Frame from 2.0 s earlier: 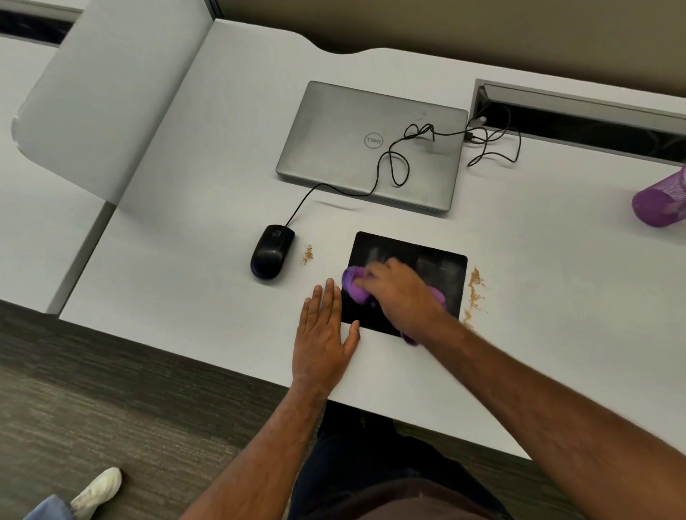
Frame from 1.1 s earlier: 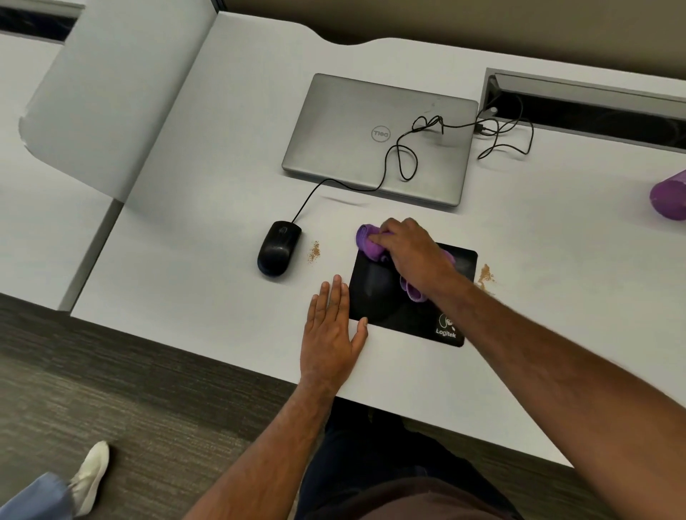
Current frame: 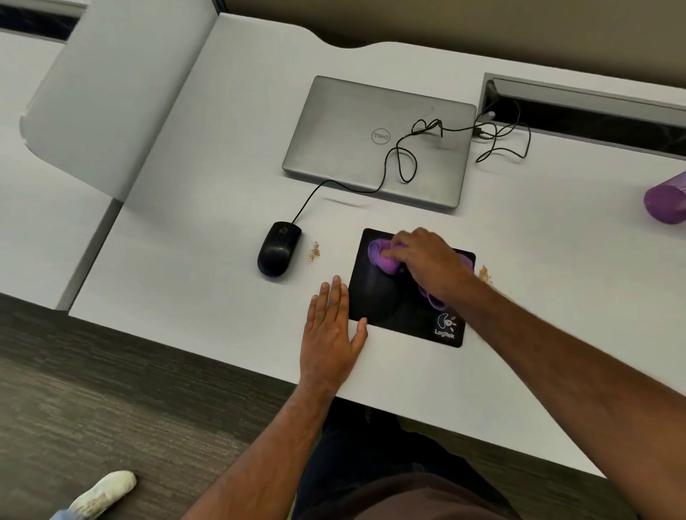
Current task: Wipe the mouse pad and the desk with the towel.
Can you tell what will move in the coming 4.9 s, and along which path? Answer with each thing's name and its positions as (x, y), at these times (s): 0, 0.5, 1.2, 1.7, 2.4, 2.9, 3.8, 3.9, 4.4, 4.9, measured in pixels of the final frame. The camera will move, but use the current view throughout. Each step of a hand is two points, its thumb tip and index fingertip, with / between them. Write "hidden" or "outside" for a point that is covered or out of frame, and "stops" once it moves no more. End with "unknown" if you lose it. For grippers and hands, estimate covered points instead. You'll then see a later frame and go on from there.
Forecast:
purple towel: (416, 266) (404, 272) (403, 265) (404, 256) (396, 292) (396, 287) (409, 289) (425, 266) (417, 260) (407, 260)
right hand: (404, 265)/(384, 250) (392, 274)/(372, 259) (385, 273)/(365, 256) (393, 255)/(374, 238) (379, 301)/(366, 283) (381, 305)/(363, 286) (395, 301)/(379, 281) (403, 271)/(394, 257) (395, 265)/(389, 255) (384, 261)/(379, 251)

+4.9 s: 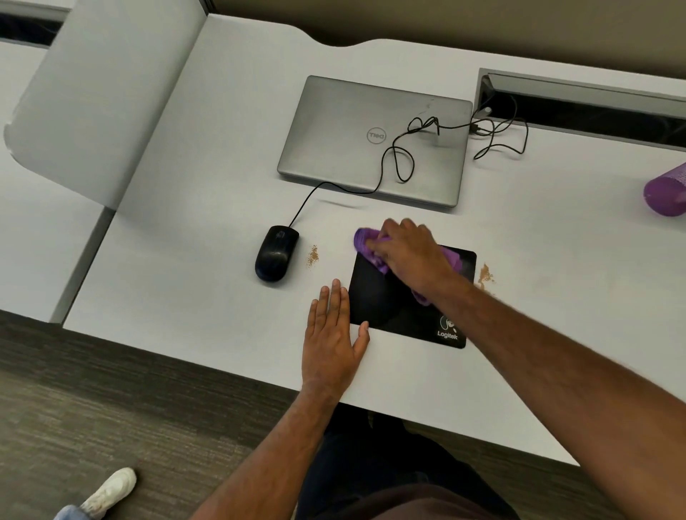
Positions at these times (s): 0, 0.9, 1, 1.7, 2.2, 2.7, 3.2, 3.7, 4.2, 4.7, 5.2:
purple towel: (407, 261) (398, 305) (400, 307) (422, 275) (420, 291) (442, 298) (449, 304) (443, 311) (441, 325) (444, 326) (443, 352)
right hand: (385, 262)/(379, 253) (370, 313)/(361, 290) (372, 316)/(363, 293) (397, 265)/(397, 246) (398, 277)/(401, 259) (420, 288)/(434, 261) (437, 283)/(451, 260) (433, 288)/(439, 268) (427, 300)/(432, 281) (427, 307)/(432, 286) (421, 334)/(429, 309)

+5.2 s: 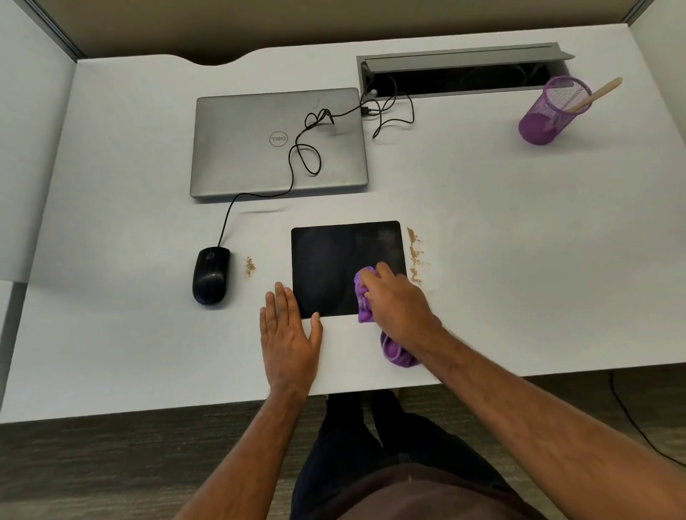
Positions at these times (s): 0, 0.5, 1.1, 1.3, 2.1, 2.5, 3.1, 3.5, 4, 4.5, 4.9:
purple towel: (391, 317) (400, 324) (425, 293) (459, 252) (447, 229) (456, 250) (459, 262) (467, 270) (487, 301) (550, 373) (553, 340)
right hand: (369, 307)/(369, 282) (378, 309)/(379, 292) (413, 263)/(414, 254) (449, 225)/(449, 210) (420, 229)/(409, 218) (430, 253)/(416, 244) (432, 258)/(410, 250) (447, 277)/(420, 276) (469, 316)/(438, 317) (529, 398)/(484, 386) (545, 332)/(511, 316)

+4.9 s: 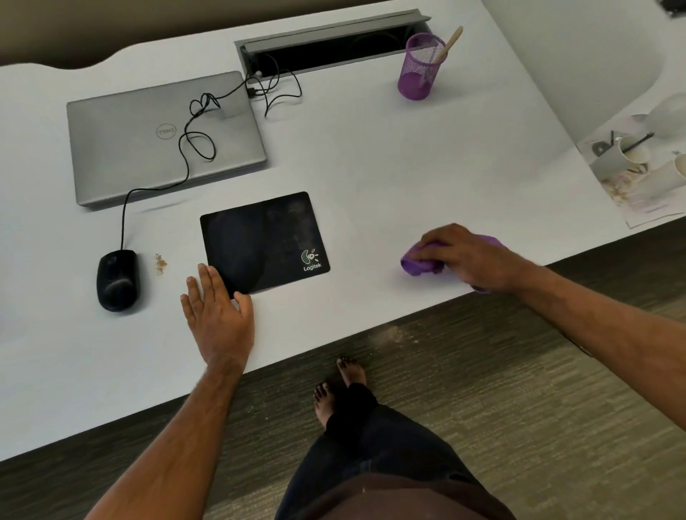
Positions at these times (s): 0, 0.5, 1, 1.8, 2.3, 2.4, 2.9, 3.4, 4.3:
purple towel: (452, 261) (395, 199) (434, 272) (286, 249) (205, 242) (200, 242) (206, 255) (202, 307) (190, 336)
left hand: (236, 295)/(206, 271) (235, 295)/(207, 270) (236, 294)/(208, 270) (191, 297)/(156, 269) (71, 329)/(36, 311) (72, 335)/(38, 319) (72, 339)/(42, 321) stops
right hand: (445, 256)/(415, 250) (385, 190)/(366, 182) (414, 293)/(393, 289) (274, 238)/(254, 227) (180, 231)/(162, 222) (170, 239)/(150, 229) (164, 268)/(158, 260) (163, 332)/(148, 324) (169, 312)/(149, 303)

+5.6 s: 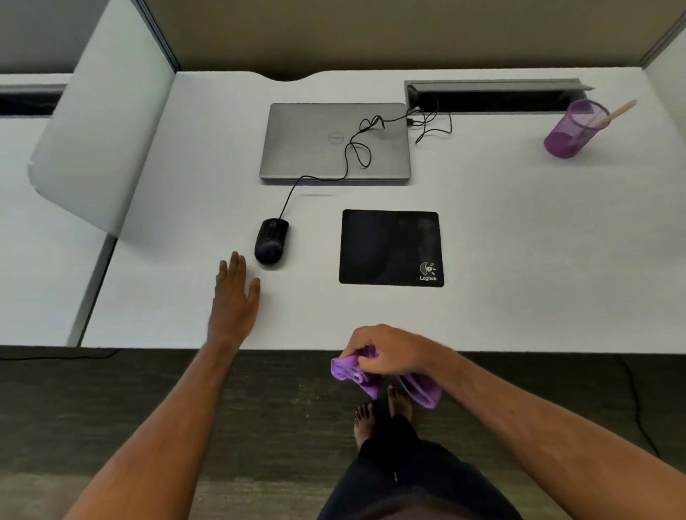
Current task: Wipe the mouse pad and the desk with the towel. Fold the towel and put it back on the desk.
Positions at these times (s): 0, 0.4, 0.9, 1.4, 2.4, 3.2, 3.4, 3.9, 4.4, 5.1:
purple towel: (384, 375) (458, 322) (495, 296) (543, 268) (558, 240) (564, 243) (570, 241) (589, 238) (592, 230) (601, 216)
left hand: (256, 280)/(239, 257) (342, 291)/(330, 262) (483, 271)/(472, 258) (570, 249)/(548, 246) (554, 210)/(538, 204) (566, 210)/(561, 204) (565, 205)/(559, 201) (600, 206)/(564, 196) (584, 198)/(569, 198) (629, 182)/(598, 157)
right hand: (363, 357)/(347, 356) (443, 285)/(435, 275) (505, 253)/(484, 260) (547, 233)/(536, 229) (563, 207)/(566, 209) (589, 214)/(533, 228) (603, 216)/(542, 229) (604, 225)/(578, 218) (615, 219)/(582, 210) (610, 209)/(576, 207)

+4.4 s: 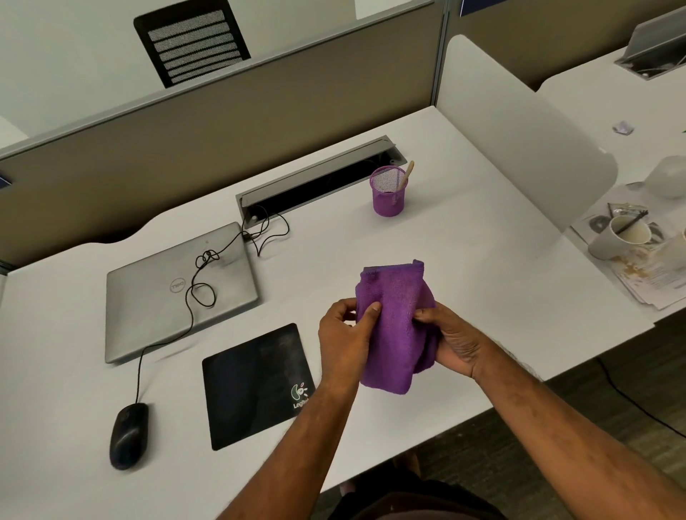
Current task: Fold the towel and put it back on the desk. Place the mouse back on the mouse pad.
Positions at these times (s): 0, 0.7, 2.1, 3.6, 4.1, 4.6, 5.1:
purple towel: (394, 326) (389, 318) (411, 311) (497, 294) stops
left hand: (374, 299)/(366, 299) (388, 287)/(356, 270) (370, 279)/(359, 266) (480, 311)/(457, 278) (428, 309)/(410, 278) (302, 344)/(279, 317) (217, 382)/(194, 361)
right hand: (407, 310)/(390, 298) (400, 301)/(385, 295) (430, 291)/(429, 285) (487, 286)/(493, 257) (452, 285)/(457, 254) (350, 328)/(355, 291) (299, 357)/(309, 325)

